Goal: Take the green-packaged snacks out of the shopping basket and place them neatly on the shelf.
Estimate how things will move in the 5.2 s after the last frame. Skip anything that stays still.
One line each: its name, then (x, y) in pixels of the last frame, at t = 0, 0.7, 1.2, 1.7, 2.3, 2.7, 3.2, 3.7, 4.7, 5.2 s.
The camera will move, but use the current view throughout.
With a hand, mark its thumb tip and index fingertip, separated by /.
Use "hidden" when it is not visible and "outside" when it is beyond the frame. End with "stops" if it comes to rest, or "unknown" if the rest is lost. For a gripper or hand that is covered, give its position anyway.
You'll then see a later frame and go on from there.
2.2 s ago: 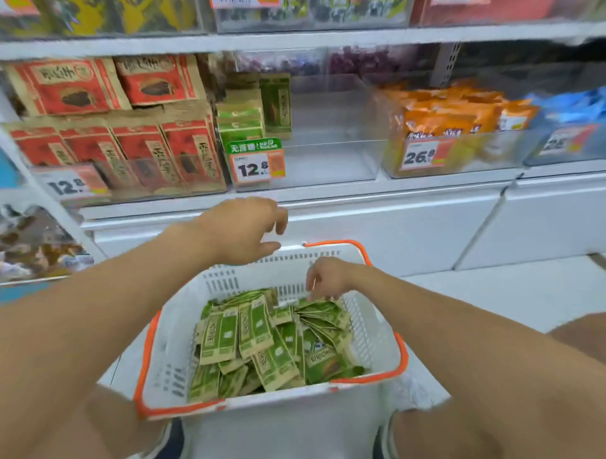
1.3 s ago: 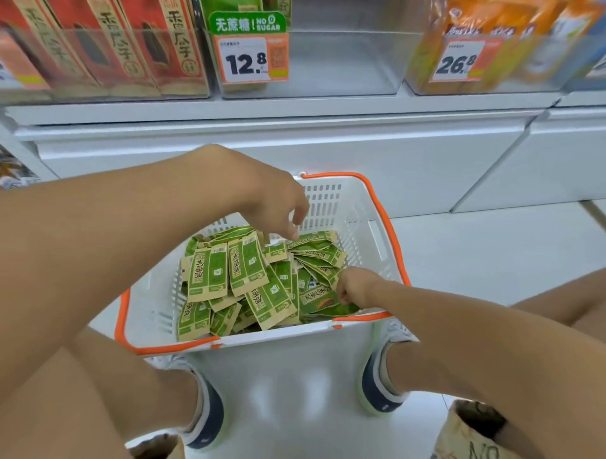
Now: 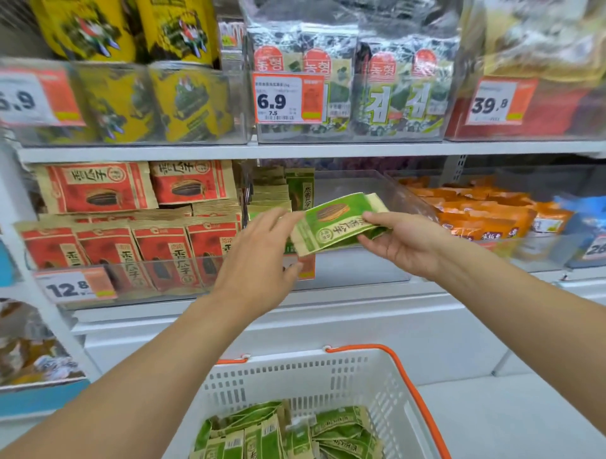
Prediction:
green sunflower seed packet: (339, 223) (308, 199) (304, 197) (305, 195) (305, 195) (305, 195) (305, 195) (305, 195) (305, 195) hidden
green sunflower seed packet: outside outside outside outside outside outside (304, 316) (305, 266) (321, 211) (304, 200)
left hand: (302, 262)/(304, 210) (265, 228)/(271, 198) (271, 229)/(277, 199) (288, 282)/(293, 268) (270, 392)/(266, 374) (280, 382)/(275, 365) (312, 265)/(324, 314) (313, 259)/(309, 235) (270, 238)/(269, 220) (261, 235)/(262, 223)
right hand: (361, 219)/(357, 215) (317, 187)/(322, 184) (304, 190)/(316, 188) (334, 228)/(338, 245) outside outside (331, 299)/(325, 293) (326, 251)/(318, 250) (331, 206)/(339, 203) (311, 193)/(318, 190)

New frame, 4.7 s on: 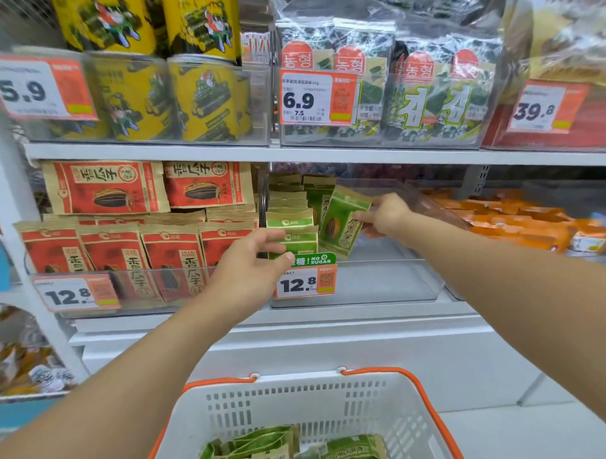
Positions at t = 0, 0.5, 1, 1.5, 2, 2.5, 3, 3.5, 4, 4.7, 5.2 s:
green sunflower seed packet: (343, 221) (322, 208) (326, 213) (326, 213) (326, 213) (326, 213) (326, 213) (326, 213) (326, 213) hidden hidden
green sunflower seed packet: outside outside outside outside outside outside outside (353, 321) (406, 213) (330, 220) (326, 217)
left hand: (292, 248)/(290, 229) (282, 245)/(283, 232) (292, 248)/(294, 235) (323, 334)/(318, 333) outside/(321, 446) (341, 439)/(329, 409) (273, 453)/(265, 423) (352, 352)/(343, 335) (325, 256)/(309, 235) (307, 257)/(297, 240) (308, 260)/(301, 243)
right hand: (352, 215)/(360, 213) (329, 201)/(337, 198) (338, 203)/(339, 206) (381, 218)/(368, 254) outside outside outside (376, 281)/(354, 306) (416, 217)/(411, 210) (334, 219)/(336, 211) (338, 216)/(339, 209)

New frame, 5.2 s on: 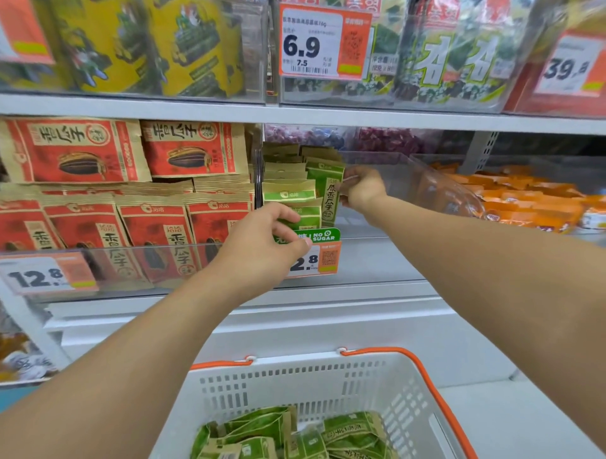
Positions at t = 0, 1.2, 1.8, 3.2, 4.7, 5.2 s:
green sunflower seed packet: (326, 192) (330, 205) (330, 205) hidden hidden hidden
green sunflower seed packet: (307, 445) (304, 456) (311, 416) (335, 205) (327, 190) (327, 190)
left hand: (311, 235)/(303, 217) (284, 423)/(269, 398) (284, 395)/(274, 360) (297, 244)/(284, 228) (331, 458)/(312, 431) (326, 431)/(310, 408)
right hand: (338, 190)/(340, 182) outside/(302, 434) (324, 386)/(339, 403) (347, 212)/(349, 200) outside/(358, 447) outside

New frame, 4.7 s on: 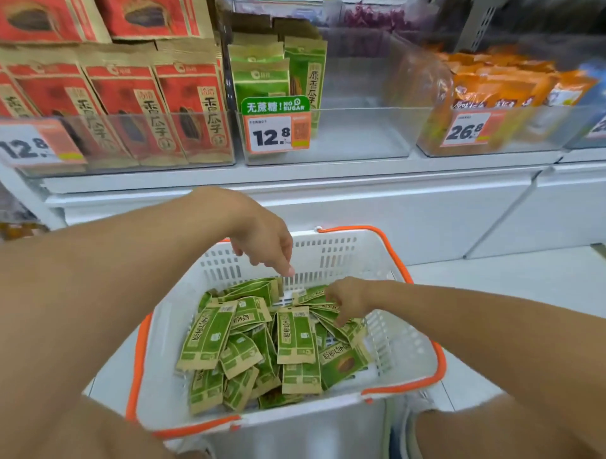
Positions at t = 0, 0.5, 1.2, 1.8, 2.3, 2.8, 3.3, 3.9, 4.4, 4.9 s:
green sunflower seed packet: (295, 335) (290, 325) (317, 96) (325, 90) (304, 78) stops
green sunflower seed packet: (301, 376) (301, 376) (301, 376) (301, 376) (301, 376) (301, 376) (301, 376) (295, 345) (306, 185) (352, 19)
left hand: (299, 273)/(287, 264) (295, 257)/(285, 250) (315, 136)/(311, 114) (265, 81)/(253, 76) (264, 88)/(250, 81) (270, 104)/(256, 91) (299, 235)/(291, 231) (270, 273)/(261, 260) (294, 220)/(306, 189) (292, 111)/(277, 94)
right hand: (332, 324)/(329, 295) (288, 344)/(285, 324) (337, 89)/(332, 88) (334, 88)/(335, 82) (305, 97)/(323, 82) (312, 89)/(329, 76) (312, 197)/(329, 194) (290, 393)/(274, 338) (322, 162)/(285, 180) (361, 8)/(359, 15)

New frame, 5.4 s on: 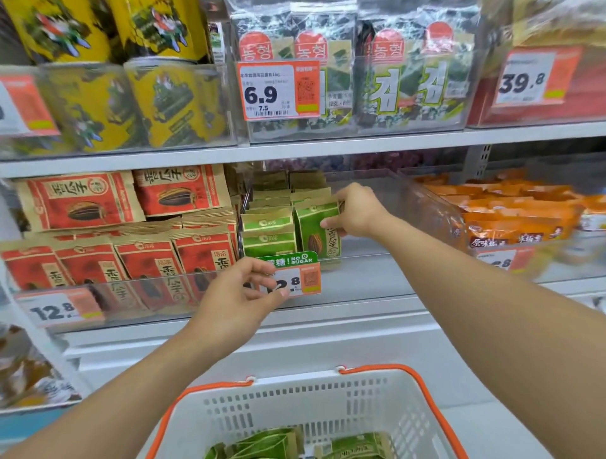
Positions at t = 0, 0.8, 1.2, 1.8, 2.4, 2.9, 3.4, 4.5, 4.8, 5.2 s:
green sunflower seed packet: (352, 446) (352, 446) (352, 446) (349, 454) (337, 436) (321, 295) (350, 176) (320, 235) stops
left hand: (287, 287)/(278, 272) (290, 294)/(278, 282) (291, 371)/(284, 349) outside/(300, 438) (304, 445)/(299, 408) (341, 291)/(308, 247) (283, 238)/(273, 228) (284, 270)/(280, 256) (286, 289)/(282, 283) outside/(277, 436)
right hand: (322, 225)/(329, 217) (316, 251)/(340, 239) (310, 242)/(340, 247) outside/(379, 449) (360, 421)/(363, 431) (320, 222)/(327, 235) (352, 171)/(367, 149) (317, 240)/(328, 196) (332, 207)/(356, 192) outside

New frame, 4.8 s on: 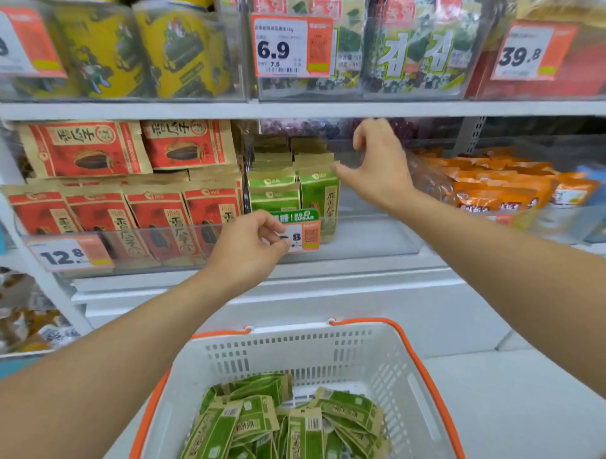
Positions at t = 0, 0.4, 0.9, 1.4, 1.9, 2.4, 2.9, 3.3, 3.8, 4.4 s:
green sunflower seed packet: (348, 408) (348, 408) (337, 404) (328, 258) (344, 161) (321, 202) (323, 203) (326, 194) stops
green sunflower seed packet: hidden hidden hidden (349, 413) (349, 413) (349, 413) (349, 413) (349, 413) (341, 416) (323, 248)
left hand: (291, 238)/(287, 233) (288, 391)/(277, 366) (282, 379)/(275, 357) (336, 277)/(328, 266) (301, 230)/(277, 202) (299, 240)/(284, 216) (295, 233)/(279, 199) (295, 325)/(288, 308) (282, 374)/(276, 352) (322, 278)/(314, 260)
right hand: (335, 166)/(359, 152) (311, 435)/(316, 403) (344, 426)/(355, 394) (331, 224)/(334, 251) (339, 153)/(360, 146) (315, 198)/(330, 176) (320, 192)/(346, 171) (301, 262)/(336, 264) (345, 447)/(363, 412) (329, 203)/(316, 242)

